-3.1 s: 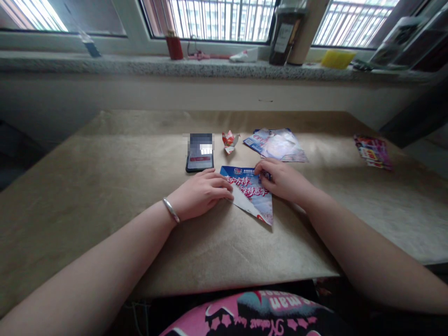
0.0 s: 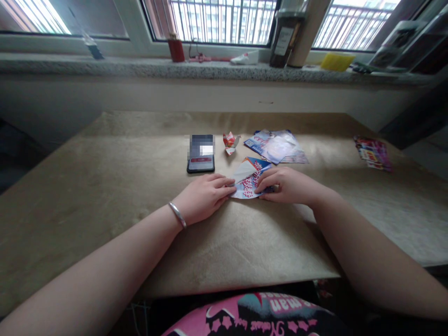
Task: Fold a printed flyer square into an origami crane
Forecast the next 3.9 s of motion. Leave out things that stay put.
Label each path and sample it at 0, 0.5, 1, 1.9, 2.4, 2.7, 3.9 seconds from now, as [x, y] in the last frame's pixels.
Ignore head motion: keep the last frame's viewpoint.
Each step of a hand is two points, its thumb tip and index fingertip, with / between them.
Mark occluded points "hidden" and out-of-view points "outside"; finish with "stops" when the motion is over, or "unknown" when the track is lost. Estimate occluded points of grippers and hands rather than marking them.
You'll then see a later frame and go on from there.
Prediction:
printed flyer square: [249, 179] [252, 178] [255, 178] [257, 176] [258, 178] [258, 177] [259, 174]
left hand: [230, 196]/[239, 191] [230, 205]/[237, 193] [231, 206]/[243, 189] [228, 201]/[243, 190] stops
right hand: [262, 196]/[255, 198] [264, 186]/[272, 193] [264, 179]/[270, 185] [264, 177]/[271, 182] [266, 177]/[274, 183] [266, 178]/[272, 175] [246, 187]/[250, 188]

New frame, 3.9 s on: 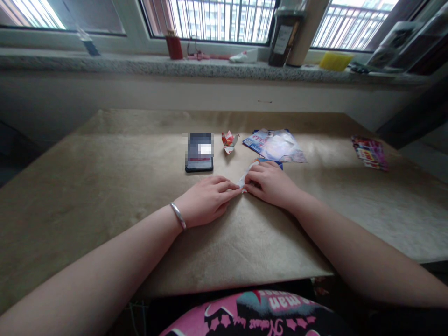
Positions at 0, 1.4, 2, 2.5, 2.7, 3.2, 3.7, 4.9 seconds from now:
left hand: [229, 202]/[245, 192] [228, 201]/[237, 195] [226, 201]/[237, 195] [221, 198]/[232, 199] [221, 197]/[230, 199] [227, 202]/[235, 195] [229, 202]/[231, 204] [228, 200]/[234, 196]

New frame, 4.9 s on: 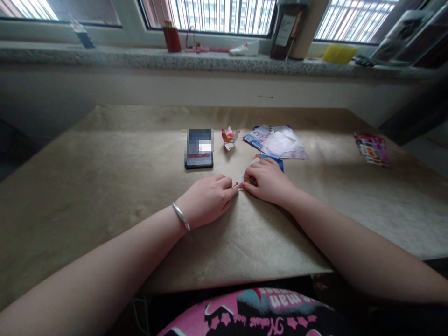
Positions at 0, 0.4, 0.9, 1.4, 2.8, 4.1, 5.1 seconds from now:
right hand: [241, 184]/[247, 184] [241, 184]/[247, 184] [242, 185]/[249, 185] [243, 186]/[248, 185] [242, 190]/[239, 193] [251, 189]/[247, 193] [248, 187]/[244, 190]

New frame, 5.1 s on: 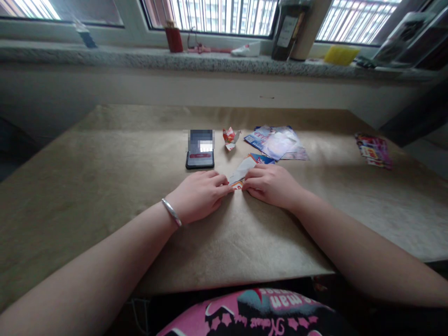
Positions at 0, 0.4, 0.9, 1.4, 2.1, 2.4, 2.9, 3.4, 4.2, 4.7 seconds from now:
printed flyer square: [247, 171] [247, 171] [244, 169] [244, 170] [243, 169] [244, 170] [244, 170] [245, 170] [241, 180] [241, 183]
left hand: [222, 195]/[233, 192] [221, 195]/[237, 190] [227, 197]/[236, 190] [227, 198]/[234, 192] [229, 199]/[239, 191] [228, 199]/[237, 193] [227, 199]/[234, 195] [226, 199]/[233, 196] [233, 198]/[245, 196] [231, 198]/[239, 185]
right hand: [248, 187]/[244, 190] [253, 185]/[251, 190] [250, 184]/[245, 188] [255, 182]/[250, 187] [259, 179]/[253, 184] [264, 178]/[257, 182] [268, 177]/[262, 181] [271, 176]/[267, 180] [258, 179]/[249, 181] [255, 183]/[246, 181]

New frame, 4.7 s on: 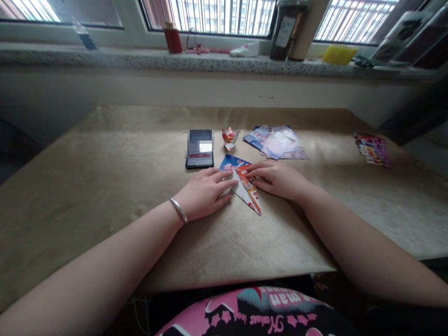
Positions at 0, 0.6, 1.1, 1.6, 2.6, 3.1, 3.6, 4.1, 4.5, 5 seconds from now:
printed flyer square: [241, 182] [241, 182] [240, 181] [240, 180] [245, 180] [243, 179] [245, 175] [241, 177] [241, 178] [238, 170]
left hand: [231, 197]/[239, 185] [231, 195]/[237, 184] [227, 191]/[231, 181] [227, 189]/[230, 186] [229, 189]/[236, 173] [228, 182]/[236, 173] [219, 179]/[225, 179] [209, 178]/[214, 180] [210, 181]/[212, 180] [208, 181]/[206, 184]
right hand: [255, 182]/[246, 180] [252, 185]/[242, 179] [250, 194]/[242, 170] [257, 178]/[249, 163] [258, 177]/[248, 169] [259, 175]/[250, 166] [268, 173]/[259, 167] [270, 179]/[258, 176] [268, 181]/[254, 179] [266, 181]/[259, 184]

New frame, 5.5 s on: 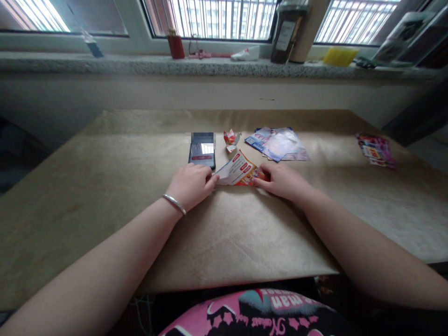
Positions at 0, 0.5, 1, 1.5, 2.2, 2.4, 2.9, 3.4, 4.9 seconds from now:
printed flyer square: [238, 171] [237, 173] [238, 172] [242, 170] [240, 180] [236, 177] [235, 177] [233, 173] [232, 174]
left hand: [217, 177]/[207, 184] [215, 180]/[206, 180] [211, 183]/[205, 182] [210, 178]/[208, 176] [221, 189]/[219, 191] [217, 185]/[216, 188] [224, 200]/[226, 194] [228, 199]/[228, 196] [222, 185]/[217, 189]
right hand: [253, 180]/[263, 181] [253, 182]/[262, 179] [261, 186]/[265, 180] [261, 184]/[265, 184] [257, 201]/[251, 195] [255, 196]/[249, 193] [254, 194]/[251, 194] [252, 188]/[252, 191] [249, 189]/[243, 186]

